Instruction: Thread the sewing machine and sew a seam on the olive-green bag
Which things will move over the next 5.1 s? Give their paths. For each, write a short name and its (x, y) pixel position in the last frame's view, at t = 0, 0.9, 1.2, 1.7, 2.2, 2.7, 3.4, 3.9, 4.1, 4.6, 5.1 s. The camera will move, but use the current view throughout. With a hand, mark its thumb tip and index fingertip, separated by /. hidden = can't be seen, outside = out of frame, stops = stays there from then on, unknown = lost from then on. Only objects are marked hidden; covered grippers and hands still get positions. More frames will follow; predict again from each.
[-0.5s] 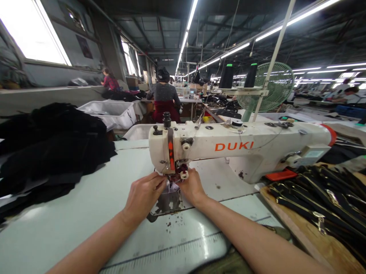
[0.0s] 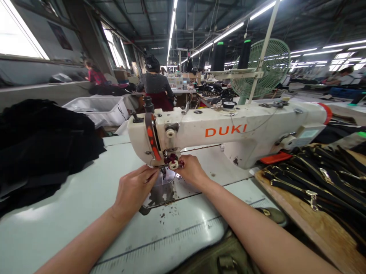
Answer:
black sewing thread: (163, 170) (166, 185) (162, 174) (163, 172) (163, 172) (163, 173) (163, 173) (164, 175) (164, 177) (169, 179) (160, 186)
left hand: (157, 171)/(159, 171) (164, 187)/(167, 188) (157, 175)/(162, 177) (158, 174)/(162, 176) (158, 173)/(163, 176) (157, 173)/(162, 176) (158, 172)/(164, 175) (160, 175)/(165, 173) (160, 178)/(162, 176) (156, 210)/(152, 215) (148, 201)/(156, 194)
right hand: (172, 168)/(175, 170) (165, 187)/(169, 188) (167, 175)/(170, 177) (173, 171)/(173, 173) (174, 170)/(174, 173) (178, 170)/(178, 172) (170, 173)/(167, 170) (168, 174)/(167, 173) (173, 169)/(173, 168) (184, 167)/(184, 167) (178, 183)/(180, 179)

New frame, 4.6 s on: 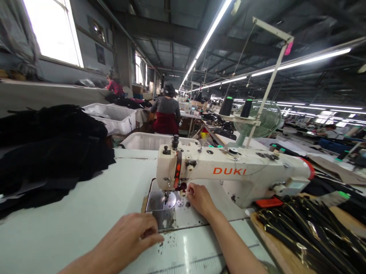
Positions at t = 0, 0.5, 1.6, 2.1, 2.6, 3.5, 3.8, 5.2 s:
black sewing thread: (173, 204) (166, 210) (165, 202) (165, 199) (165, 200) (166, 208) (162, 197) hidden
left hand: (160, 235)/(155, 240) (154, 224)/(160, 218) (160, 205)/(163, 211) (161, 202)/(164, 208) (163, 201)/(162, 211) (163, 209)/(157, 220) (158, 195)/(154, 204) unknown
right hand: (187, 194)/(187, 195) (182, 210)/(183, 207) unknown

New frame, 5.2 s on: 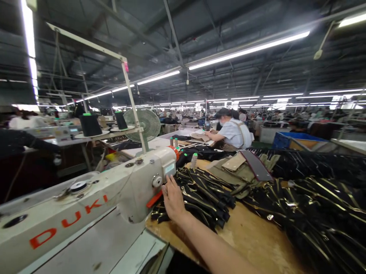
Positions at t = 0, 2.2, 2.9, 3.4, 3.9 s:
right hand: (164, 187)/(164, 180) (173, 168)/(175, 171) outside outside outside

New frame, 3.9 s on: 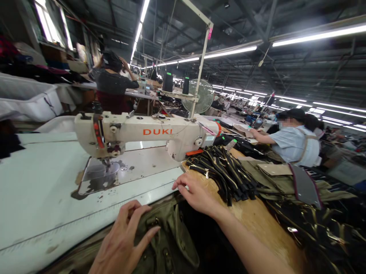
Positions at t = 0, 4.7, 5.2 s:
olive-green bag: (154, 240) outside outside
right hand: (179, 187)/(174, 191) outside (37, 212)/(44, 221)

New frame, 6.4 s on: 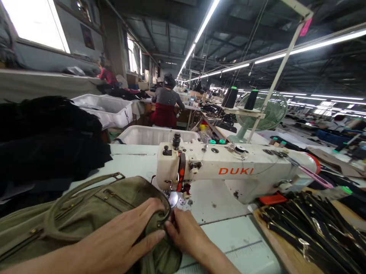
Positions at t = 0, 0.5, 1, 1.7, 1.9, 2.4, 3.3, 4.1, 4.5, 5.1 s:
olive-green bag: (91, 221) (99, 218) (89, 235) (99, 231) (99, 234) (106, 227) (109, 225) (107, 229) (106, 231) (105, 233)
left hand: (157, 231)/(164, 208) outside/(170, 220) (173, 250)/(175, 216) (181, 214)/(171, 202) (179, 221)/(170, 203) (164, 222)/(171, 213) (158, 213)/(168, 214) (160, 212)/(170, 211) (161, 212)/(171, 210) (164, 214)/(170, 212)
right hand: (170, 226)/(170, 224) (181, 206)/(177, 209) (181, 221)/(179, 218) (177, 199)/(172, 200) (179, 200)/(174, 202) (174, 213)/(168, 209) (174, 205)/(170, 204) (173, 204)/(172, 206) (174, 203)/(169, 206) (175, 203)/(167, 204)

